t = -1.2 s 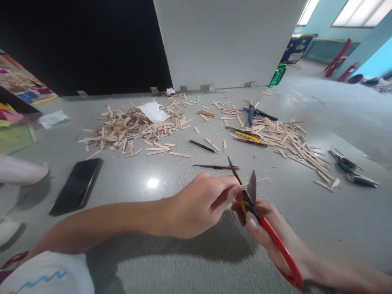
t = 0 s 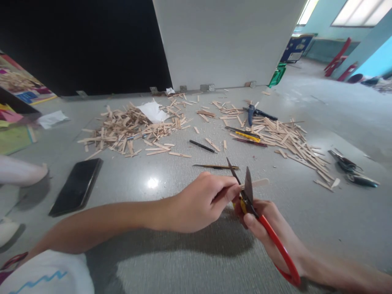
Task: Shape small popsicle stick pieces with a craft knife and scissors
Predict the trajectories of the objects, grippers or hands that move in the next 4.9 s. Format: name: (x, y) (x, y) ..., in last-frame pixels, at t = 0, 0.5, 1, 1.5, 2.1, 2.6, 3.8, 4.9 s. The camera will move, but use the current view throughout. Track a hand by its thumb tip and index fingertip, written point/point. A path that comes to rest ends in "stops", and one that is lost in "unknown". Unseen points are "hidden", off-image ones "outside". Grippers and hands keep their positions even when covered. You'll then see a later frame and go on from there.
right hand: (238, 211)/(238, 222) (234, 214)/(249, 229) (237, 211)/(252, 230) (233, 215)/(255, 233) (238, 210)/(245, 228) (250, 216)/(228, 211) (249, 218)/(235, 220) (248, 218)/(235, 219)

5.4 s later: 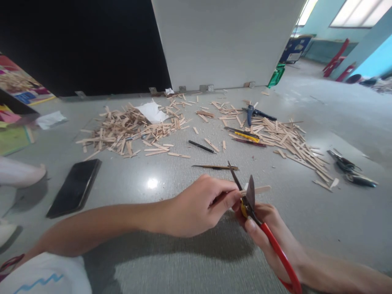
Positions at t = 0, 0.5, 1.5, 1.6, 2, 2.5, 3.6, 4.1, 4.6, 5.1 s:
red and yellow handled scissors: (253, 214) (252, 214) (249, 204) (250, 204) (250, 202) (252, 202) (252, 207) (251, 212) stops
wooden popsicle stick: (246, 193) (244, 191) (239, 181) (238, 181) (232, 158) (220, 154) (227, 158) (226, 153) (228, 157) (227, 158)
left hand: (244, 194)/(233, 215) (243, 193)/(233, 213) (234, 180)/(229, 199) (232, 179)/(229, 197) (225, 160)/(221, 182) (222, 164)/(227, 169) (227, 163)/(223, 168) (217, 158)/(230, 158) (219, 162)/(234, 160) (218, 161)/(234, 160)
right hand: (245, 218)/(231, 221) (238, 216)/(245, 234) (249, 216)/(240, 227) (250, 215)/(240, 227) (244, 205)/(242, 225) (246, 204)/(246, 229) (247, 215)/(244, 233) (236, 219)/(260, 235) (235, 217)/(261, 234) (235, 216)/(262, 234)

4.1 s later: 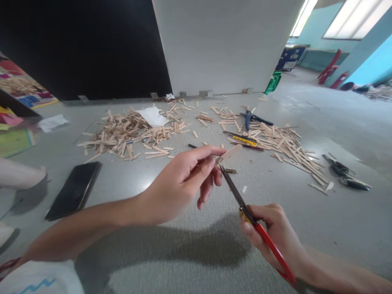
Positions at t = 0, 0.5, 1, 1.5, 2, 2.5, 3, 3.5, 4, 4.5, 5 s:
wooden popsicle stick: (224, 156) (225, 160) (225, 160) (224, 160) (224, 161) (227, 164) (227, 163) (226, 163) (227, 162) (223, 161) (217, 163)
left hand: (216, 160)/(228, 160) (217, 164)/(232, 162) (216, 163)/(232, 162) (214, 165)/(232, 161) (212, 167)/(235, 158) (218, 171)/(236, 163) (218, 170)/(233, 164) (218, 169)/(234, 164) (218, 170)/(233, 166) (218, 170)/(220, 189) (210, 175)/(214, 189)
right hand: (234, 220)/(258, 237) (233, 218)/(258, 236) (233, 217)/(260, 236) (235, 216)/(262, 235) (234, 217)/(261, 235) (233, 221)/(250, 235) (233, 218)/(254, 236) (231, 217)/(253, 235) (233, 216)/(257, 234) stops

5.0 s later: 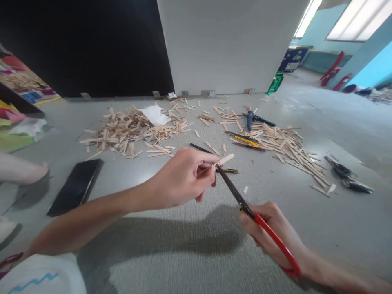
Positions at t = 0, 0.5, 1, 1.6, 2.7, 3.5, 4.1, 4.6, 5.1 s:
red and yellow handled scissors: (247, 209) (245, 204) (243, 203) (243, 202) (247, 208) (246, 209) (244, 211) (241, 212) (242, 207)
wooden popsicle stick: (220, 163) (214, 165) (212, 168) (211, 153) (222, 158) (219, 161) (213, 168) (208, 174) (213, 154)
left hand: (212, 174)/(217, 189) (208, 174)/(209, 187) (203, 174)/(196, 184) (207, 163)/(209, 167) (218, 170)/(226, 167) (216, 175)/(223, 179) (202, 178)/(199, 190) (197, 176)/(194, 189) (204, 162)/(209, 167)
right hand: (233, 214)/(259, 235) (231, 205)/(258, 238) (234, 205)/(258, 240) (233, 202)/(253, 234) (231, 214)/(259, 230) (233, 212)/(258, 229) (227, 216)/(258, 238) (228, 216)/(259, 250) (228, 213)/(252, 241)

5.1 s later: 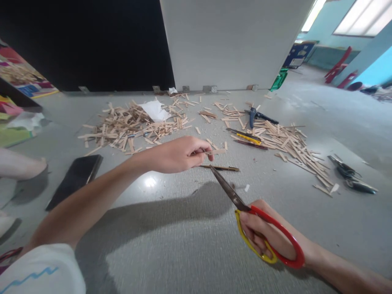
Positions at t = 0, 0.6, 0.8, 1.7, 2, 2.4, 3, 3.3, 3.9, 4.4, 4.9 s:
red and yellow handled scissors: (243, 207) (250, 213) (252, 212) (253, 213) (254, 213) (253, 213) (253, 214) (253, 215) (246, 218) (245, 214) (248, 211)
wooden popsicle stick: (214, 152) (219, 155) (224, 158) (229, 156) (229, 157) (228, 157) (228, 159) (227, 159) (215, 159) (207, 158) (212, 150)
left hand: (205, 159)/(210, 165) (218, 158)/(229, 164) (220, 165)/(232, 163) (218, 164)/(234, 160) (220, 166)/(236, 161) (221, 172)/(236, 166) (219, 176)/(235, 164) (219, 175)/(233, 171) unknown
right hand: (229, 212)/(253, 240) (236, 225)/(255, 239) (237, 220)/(261, 235) (237, 214)/(262, 230) (238, 215)/(262, 231) (239, 214)/(263, 232) (240, 215)/(263, 234) (238, 214)/(263, 234) (227, 226)/(260, 254) (231, 222)/(255, 249) (235, 221)/(263, 241)

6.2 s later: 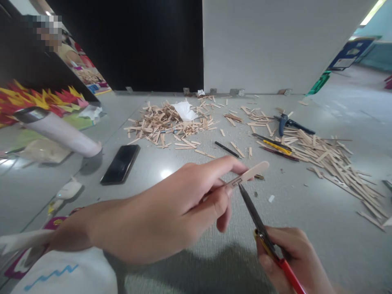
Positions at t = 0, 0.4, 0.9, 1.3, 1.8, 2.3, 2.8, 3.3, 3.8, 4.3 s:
wooden popsicle stick: (241, 178) (241, 179) (241, 180) (241, 179) (240, 171) (236, 179) (233, 179) (232, 179) (236, 179) (229, 180)
left hand: (229, 196)/(250, 191) (231, 197)/(251, 184) (226, 202)/(253, 190) (229, 194)/(246, 186) (226, 172)/(219, 199) (225, 178)/(219, 200) (222, 178)/(217, 198) (223, 179)/(218, 198) (229, 178)/(222, 199) (221, 179)/(201, 193)
right hand: (251, 250)/(271, 272) (250, 248)/(273, 271) (248, 247)/(275, 269) (249, 243)/(281, 264) (260, 254)/(267, 264) (251, 250)/(267, 266) (246, 242)/(271, 265) (247, 242)/(273, 266) (247, 240)/(272, 263) (244, 239)/(269, 262)

